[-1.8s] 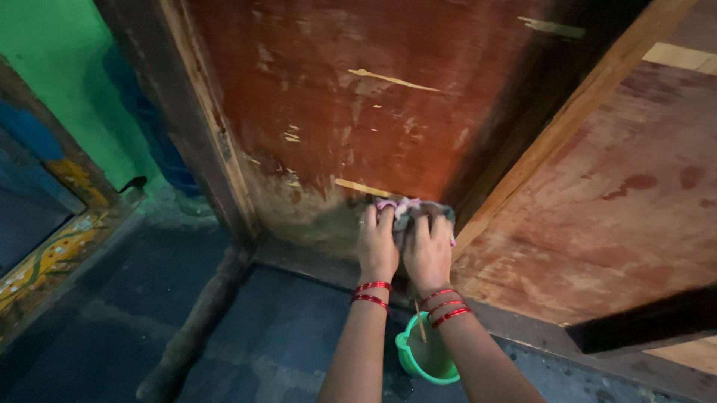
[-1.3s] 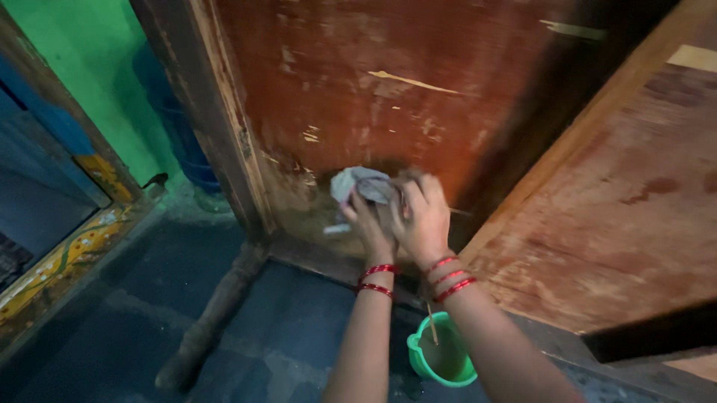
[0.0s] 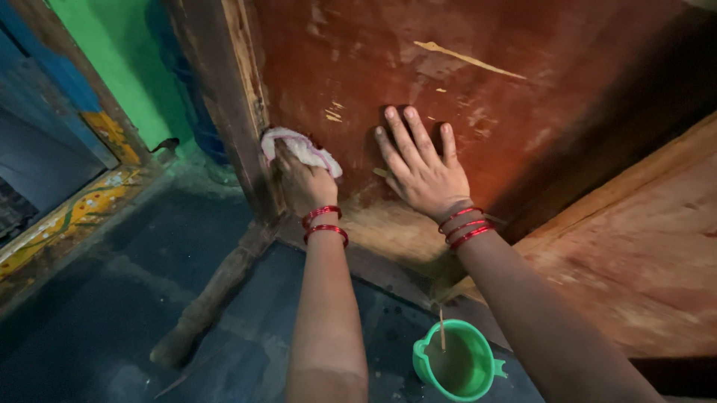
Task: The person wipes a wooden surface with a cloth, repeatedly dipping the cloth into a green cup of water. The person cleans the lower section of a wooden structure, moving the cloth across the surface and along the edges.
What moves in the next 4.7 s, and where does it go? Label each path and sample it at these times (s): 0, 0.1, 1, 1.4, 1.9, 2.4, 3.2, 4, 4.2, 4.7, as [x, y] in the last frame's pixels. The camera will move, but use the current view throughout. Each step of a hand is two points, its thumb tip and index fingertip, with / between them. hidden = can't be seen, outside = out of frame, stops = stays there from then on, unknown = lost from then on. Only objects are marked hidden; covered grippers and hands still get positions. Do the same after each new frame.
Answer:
white and pink cloth: [298, 150] [299, 161] [373, 208] [373, 209] [444, 198] [513, 213] [479, 282] [440, 331] [439, 350] [438, 356]
left hand: [305, 155]/[276, 145] [305, 162]/[279, 155] [407, 214]/[376, 201] [423, 224]/[388, 208] [463, 208]/[437, 190] [513, 223]/[508, 199] [469, 278]/[463, 285] [435, 338]/[425, 321] [435, 333]/[423, 326] [423, 320]/[407, 320]
right hand: [382, 168]/[380, 126] [382, 169]/[380, 126] [379, 168]/[376, 125] [396, 203]/[391, 178] [478, 207]/[483, 193] [543, 212]/[539, 204] [490, 287]/[482, 283] [422, 334]/[422, 332] [433, 326]/[426, 334] [427, 338]/[428, 332]

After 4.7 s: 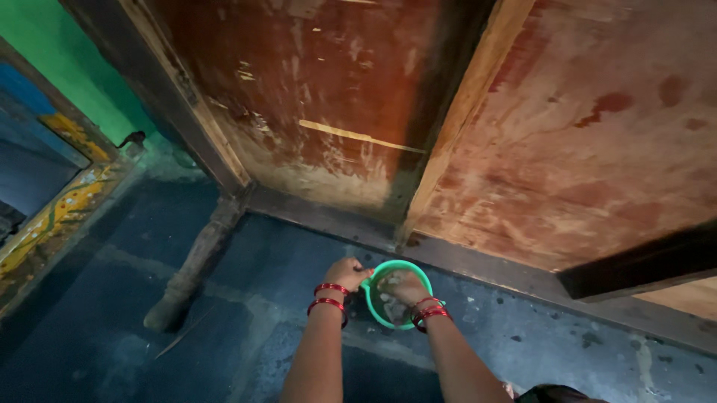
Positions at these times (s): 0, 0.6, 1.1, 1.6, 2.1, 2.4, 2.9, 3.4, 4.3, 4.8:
white and pink cloth: [393, 302] [399, 277] [402, 277] [403, 273] [384, 246] [382, 235] [384, 167] [374, 204] [391, 182] [382, 149]
left hand: [373, 271]/[361, 273] [385, 289]/[377, 281] [377, 275]/[365, 257] [377, 256]/[363, 249] [384, 265]/[374, 245] [363, 231]/[361, 219] [359, 176]/[351, 175] [366, 213]/[367, 211] [372, 178]/[380, 185] [366, 150]/[365, 163]
right hand: [382, 287]/[384, 283] [403, 250]/[399, 259] [388, 269]/[388, 264] [398, 252]/[401, 267] [396, 248]/[395, 240] [401, 240]/[410, 238] [387, 172]/[398, 168] [366, 218]/[375, 197] [361, 197]/[396, 173] [363, 177]/[379, 143]

